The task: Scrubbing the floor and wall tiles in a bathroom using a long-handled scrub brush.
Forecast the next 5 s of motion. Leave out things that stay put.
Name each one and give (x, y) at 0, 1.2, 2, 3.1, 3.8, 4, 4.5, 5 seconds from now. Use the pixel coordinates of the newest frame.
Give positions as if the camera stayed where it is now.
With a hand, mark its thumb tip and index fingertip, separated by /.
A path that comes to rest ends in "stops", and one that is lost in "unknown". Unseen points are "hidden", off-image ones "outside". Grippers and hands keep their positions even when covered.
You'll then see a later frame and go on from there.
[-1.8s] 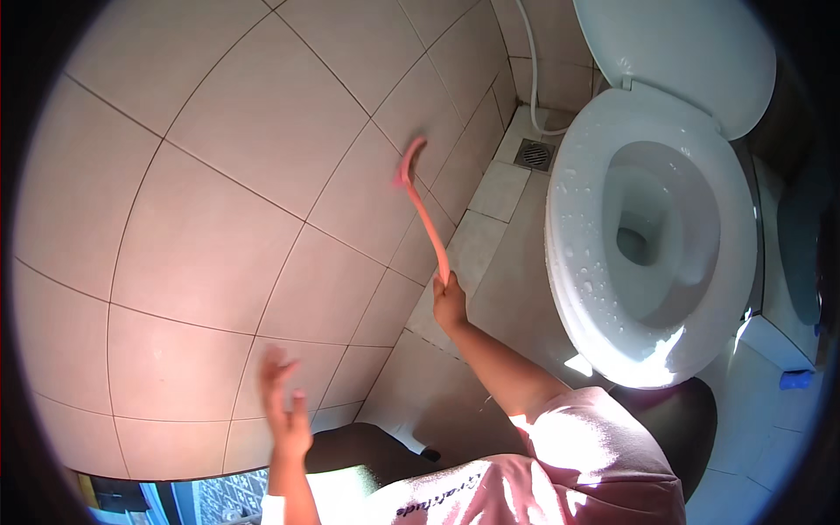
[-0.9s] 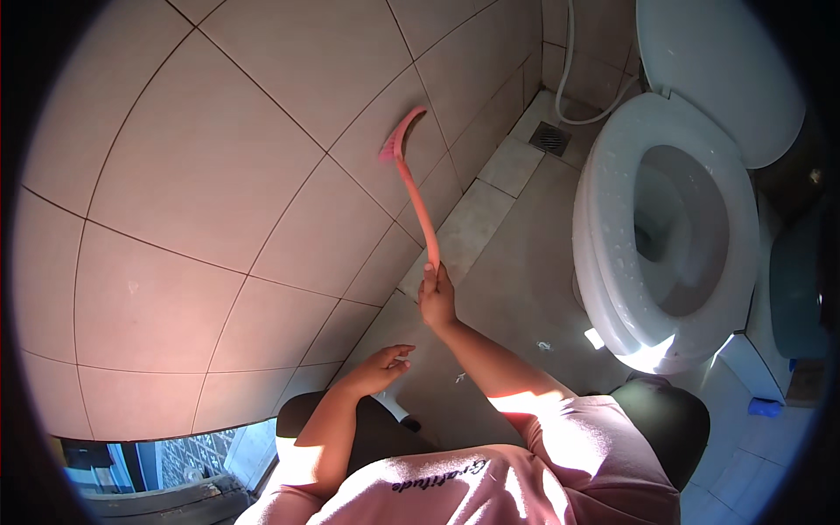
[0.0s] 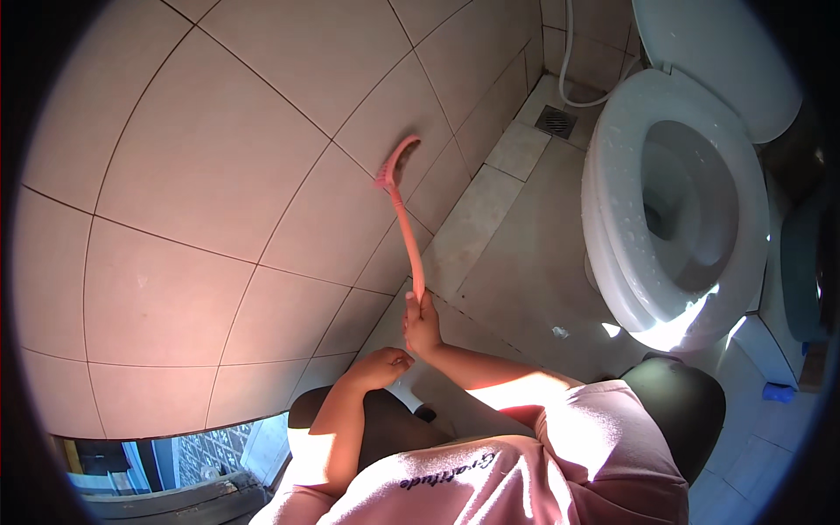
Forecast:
pink long-handled scrub brush: (404, 224) (481, 199) (454, 104) (453, 234) (367, 268) (428, 296) (429, 313) (442, 288)
left hand: (410, 364)/(412, 361) (416, 346)/(409, 319) (367, 321)/(330, 288) (373, 320)/(336, 286) (383, 327)/(357, 293) (388, 327)/(368, 294) (377, 329)/(356, 298) (379, 330)/(357, 299)
right hand: (414, 298)/(412, 305) (474, 217)/(473, 226) (480, 164)/(479, 173) (455, 282)/(460, 286) (406, 333)/(413, 335) (423, 333)/(428, 339) (421, 340)/(424, 346) (437, 312)/(440, 321)

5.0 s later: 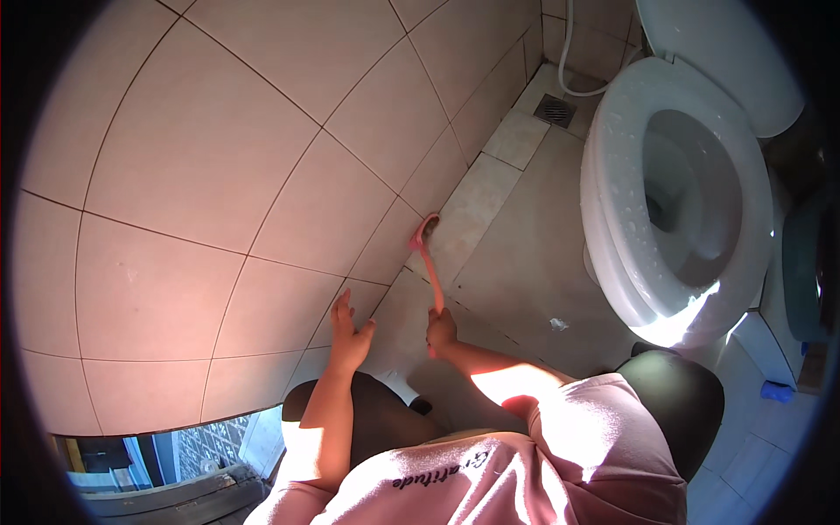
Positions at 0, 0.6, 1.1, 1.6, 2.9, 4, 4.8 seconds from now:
pink long-handled scrub brush: (433, 277) (466, 203) (400, 176) (373, 270) (376, 255) (463, 116) (447, 204)
right hand: (428, 301)/(432, 310) (462, 231)/(457, 245) (428, 252)/(433, 250) (425, 313)/(421, 293) (429, 305)/(425, 290) (473, 161)/(474, 183) (459, 233)/(458, 257)

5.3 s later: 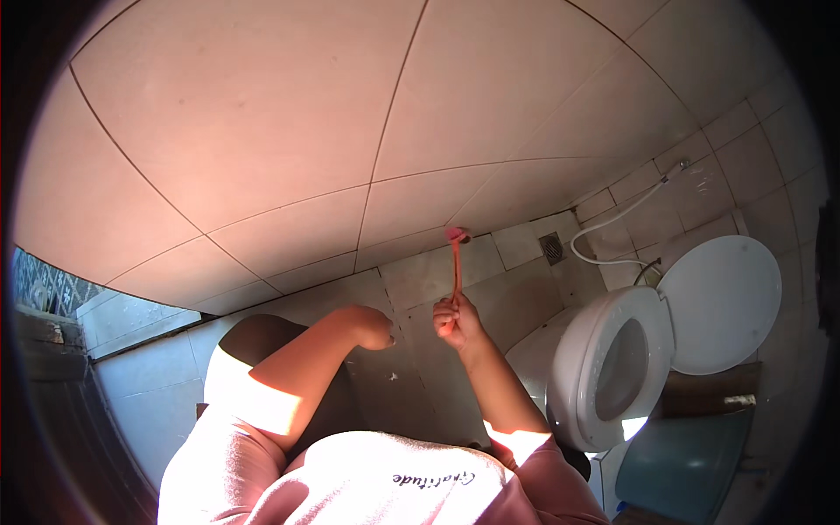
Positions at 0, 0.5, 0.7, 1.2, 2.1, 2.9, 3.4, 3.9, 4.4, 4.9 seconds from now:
pink long-handled scrub brush: (457, 276) (387, 309) (393, 305) (386, 299) (394, 298) (412, 288) (462, 277) (434, 286) (388, 306) (458, 263)
left hand: (392, 342)/(379, 336) (381, 359)/(369, 362) (391, 359)/(382, 365) (397, 353)/(404, 339) (406, 343)/(413, 326) (411, 326)/(425, 311) (417, 314)/(434, 299) (413, 313)/(428, 303) (391, 292)/(408, 279) (353, 256)/(356, 245)
right hand: (451, 293)/(448, 306) (401, 326)/(401, 342) (398, 325)/(392, 337) (396, 322)/(392, 334) (405, 322)/(396, 339) (417, 327)/(406, 342) (441, 308)/(428, 323) (427, 325)/(415, 339) (384, 343)/(376, 361) (420, 306)/(412, 313)

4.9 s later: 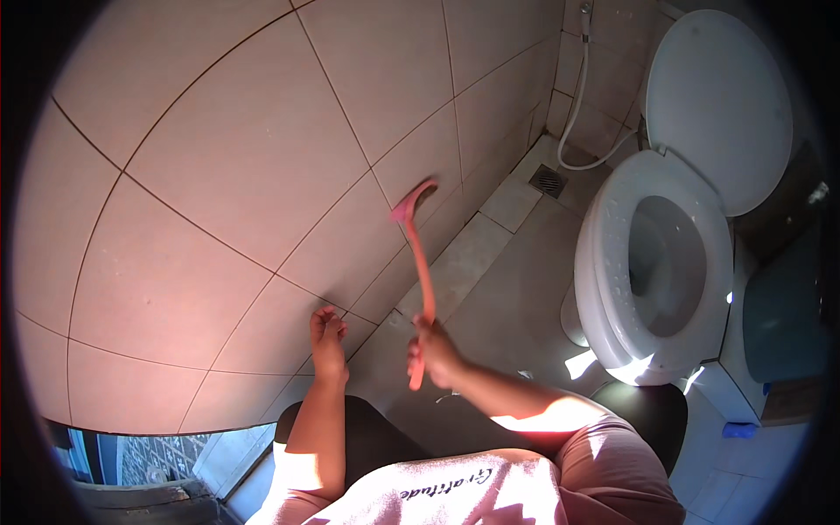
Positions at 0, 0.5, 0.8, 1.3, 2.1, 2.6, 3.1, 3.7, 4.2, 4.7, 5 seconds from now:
pink long-handled scrub brush: (424, 272) (441, 254) (420, 243) (437, 231) (483, 198) (452, 203) (447, 204) (470, 271) (471, 232) (443, 227) (457, 289)
left hand: (337, 321)/(334, 311) (393, 363)/(396, 358) (393, 370)/(395, 363) (401, 364)/(404, 357) (146, 166)/(162, 111) (154, 81)/(181, 15) (162, 79)/(192, 9) unknown
right hand: (411, 330)/(411, 338) (421, 308)/(421, 319) (410, 309)/(409, 320) (429, 292)/(430, 304) (471, 237)/(467, 253) (458, 248)/(448, 260) (463, 257)/(458, 263) (467, 283)/(461, 299) (471, 256)/(461, 274) (450, 267)/(440, 282) (452, 302)/(447, 317)

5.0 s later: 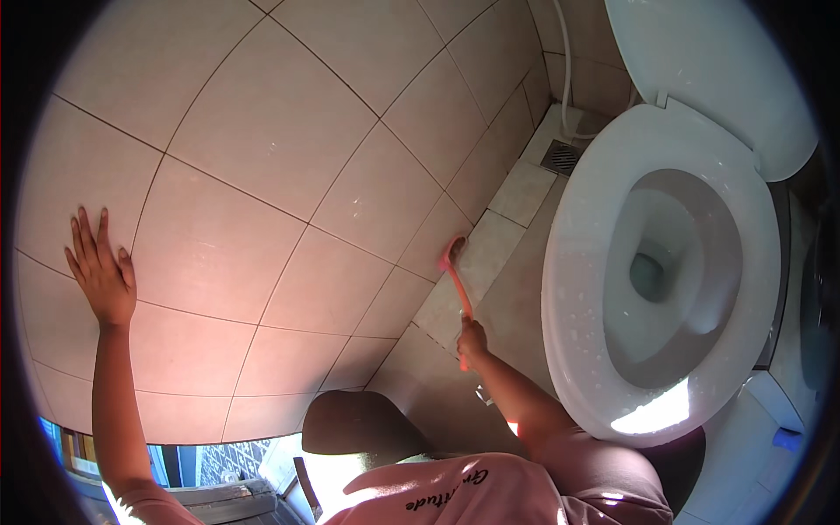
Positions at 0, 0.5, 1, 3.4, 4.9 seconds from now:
pink long-handled scrub brush: (463, 297) (461, 265) (455, 248) hidden (493, 61)
white toilet lid: (719, 71) (719, 71) (719, 71) (684, 250) (695, 210)
right hand: (457, 311)/(456, 326) (463, 288)/(456, 303) (461, 275)/(458, 294) unknown

